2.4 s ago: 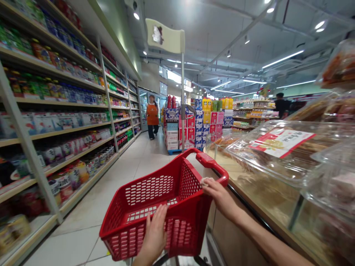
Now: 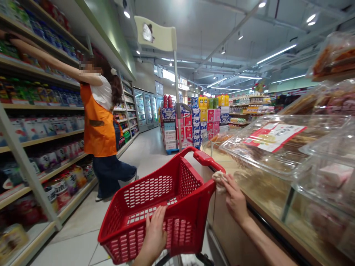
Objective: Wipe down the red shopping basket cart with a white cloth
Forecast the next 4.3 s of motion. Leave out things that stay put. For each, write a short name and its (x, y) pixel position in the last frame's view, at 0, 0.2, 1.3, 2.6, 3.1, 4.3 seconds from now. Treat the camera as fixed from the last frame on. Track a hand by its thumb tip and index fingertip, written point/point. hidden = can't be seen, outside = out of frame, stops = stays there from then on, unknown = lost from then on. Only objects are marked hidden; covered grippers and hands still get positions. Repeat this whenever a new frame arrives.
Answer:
red shopping basket cart: (158, 207) (157, 206) (159, 208) (166, 211) (170, 208) (169, 208)
white cloth: (220, 180) (201, 223) (201, 185) (186, 202) (159, 220) (175, 236)
left hand: (156, 234)/(164, 208) (156, 234)/(164, 208) (158, 236)/(168, 208) (161, 248)/(166, 216) outside/(135, 234) (149, 253)/(157, 221)
right hand: (225, 195)/(218, 184) (210, 219)/(200, 214) (212, 187)/(202, 185) (193, 205)/(185, 198) (162, 229)/(154, 222) (181, 245)/(172, 240)

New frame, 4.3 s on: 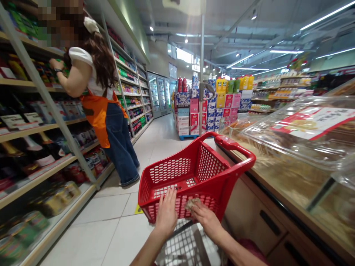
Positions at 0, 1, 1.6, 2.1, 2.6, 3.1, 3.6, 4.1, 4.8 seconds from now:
red shopping basket cart: (186, 183) (183, 182) (180, 181) (179, 180) (176, 182) (177, 180) (178, 181) (178, 180) (182, 179)
white cloth: (191, 205) (225, 188) (219, 171) (231, 157) (224, 161) (216, 166) (223, 160) (220, 161) (199, 174)
left hand: (169, 213)/(175, 191) (182, 207)/(187, 186) (177, 206)/(186, 186) (177, 206)/(184, 186) (176, 207)/(183, 185) (176, 208)/(183, 185) (178, 208)/(184, 185) (161, 207)/(163, 189) (162, 213)/(162, 196)
right hand: (197, 211)/(188, 207) (236, 196)/(226, 190) (226, 169)/(219, 164) (229, 163)/(222, 158) (232, 163)/(223, 158) (223, 169)/(214, 164) (223, 168)/(215, 163) (223, 164)/(216, 158) (201, 174)/(197, 169)

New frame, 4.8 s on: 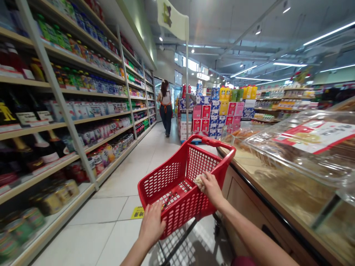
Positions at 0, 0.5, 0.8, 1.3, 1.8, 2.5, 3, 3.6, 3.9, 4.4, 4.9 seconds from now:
red shopping basket cart: (182, 186) (181, 184) (184, 185) (189, 181) (188, 176) (186, 175) (186, 173) (187, 177) stops
white cloth: (200, 182) (198, 184) (196, 198) (208, 205) (215, 204) (211, 213) (189, 211) (209, 215) (212, 217) (220, 203) (213, 198)
left hand: (160, 220)/(161, 202) (173, 228)/(172, 207) (174, 228)/(173, 204) (170, 220)/(174, 201) (182, 218)/(189, 203) (178, 216)/(186, 202) (182, 214)/(187, 202) (177, 213)/(185, 204) (185, 218)/(189, 203) (182, 222)/(186, 206) (183, 224)/(187, 206)
right hand: (201, 182)/(198, 176) (197, 188)/(195, 181) (199, 205)/(193, 196) (212, 211)/(202, 203) (216, 209)/(211, 202) (217, 220)/(210, 212) (196, 221)/(189, 216) (213, 215)/(208, 214) (218, 215)/(213, 216) (226, 214)/(219, 205) (221, 205)/(216, 194)

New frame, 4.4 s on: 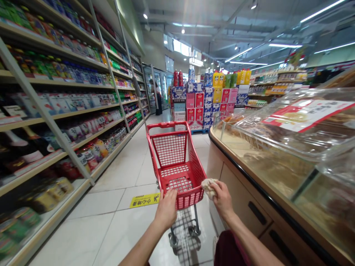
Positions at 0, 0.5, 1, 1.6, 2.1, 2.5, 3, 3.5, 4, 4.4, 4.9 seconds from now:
white cloth: (209, 187) (202, 184) (192, 191) (198, 183) (194, 185) (199, 182) (195, 184) (180, 189) (201, 184) (203, 183) (188, 186)
left hand: (172, 208)/(177, 193) (174, 210)/(178, 194) (176, 209)/(181, 193) (177, 213)/(180, 190) (177, 213)/(181, 190) (176, 211)/(180, 190) (177, 212)/(181, 190) (166, 215)/(173, 193) (169, 213)/(175, 192) (175, 210)/(178, 192) (180, 210)/(183, 191)
right hand: (215, 197)/(208, 189) (210, 189)/(205, 180) (201, 190)/(193, 184) (204, 191)/(196, 182) (202, 191)/(194, 183) (201, 192)/(193, 185) (201, 195)/(192, 184) (189, 199)/(179, 190) (202, 193)/(194, 181) (205, 190)/(198, 180) (196, 193)/(189, 185)

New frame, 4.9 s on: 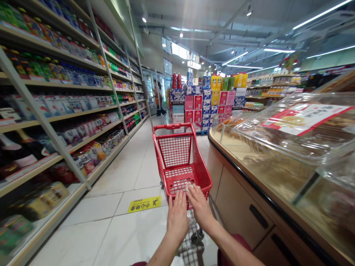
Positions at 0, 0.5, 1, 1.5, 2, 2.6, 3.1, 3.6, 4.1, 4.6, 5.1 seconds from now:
red shopping basket cart: (180, 167) (180, 168) (180, 169) (180, 170) (179, 173) (174, 180) (174, 180) (172, 180) (173, 179) (176, 180) (177, 180)
white cloth: (190, 189) (203, 182) (191, 191) (202, 187) (209, 196) (208, 183) (213, 177) (188, 180) (194, 176) (205, 176) (189, 180)
left hand: (182, 215)/(185, 194) (178, 220)/(183, 197) (184, 219)/(186, 198) (177, 207)/(178, 200) (182, 201)/(185, 185) (172, 197)/(174, 180) (176, 199)/(177, 182) (179, 200)/(178, 182) (166, 197)/(166, 179) (167, 199)/(168, 181) (133, 190)/(125, 174)
right hand: (198, 196)/(190, 188) (203, 192)/(196, 183) (198, 197)/(190, 188) (206, 193)/(199, 186) (217, 206)/(208, 191) (216, 192)/(207, 180) (216, 187)/(208, 174) (201, 186)/(191, 175) (203, 185)/(194, 176) (209, 182)/(202, 172) (195, 187)/(192, 175)

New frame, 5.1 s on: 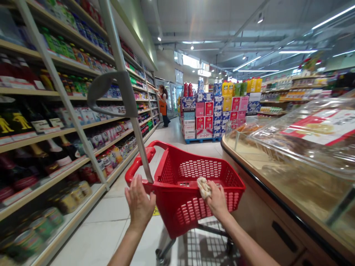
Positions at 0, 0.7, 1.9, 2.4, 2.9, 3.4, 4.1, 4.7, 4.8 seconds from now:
white cloth: (204, 187) (193, 183) (230, 188) (217, 188) (236, 186) (233, 187) (234, 186) (206, 189) (201, 189)
left hand: (153, 192)/(146, 176) (168, 196)/(168, 178) (177, 203)/(178, 184) (178, 204)/(179, 184) stops
right hand: (210, 194)/(206, 182) (202, 192)/(194, 179) (237, 197)/(229, 184) (231, 197)/(220, 184) (240, 197)/(232, 184) (239, 197)/(230, 183) (239, 196)/(229, 182) (219, 198)/(207, 184) (214, 199)/(201, 185)

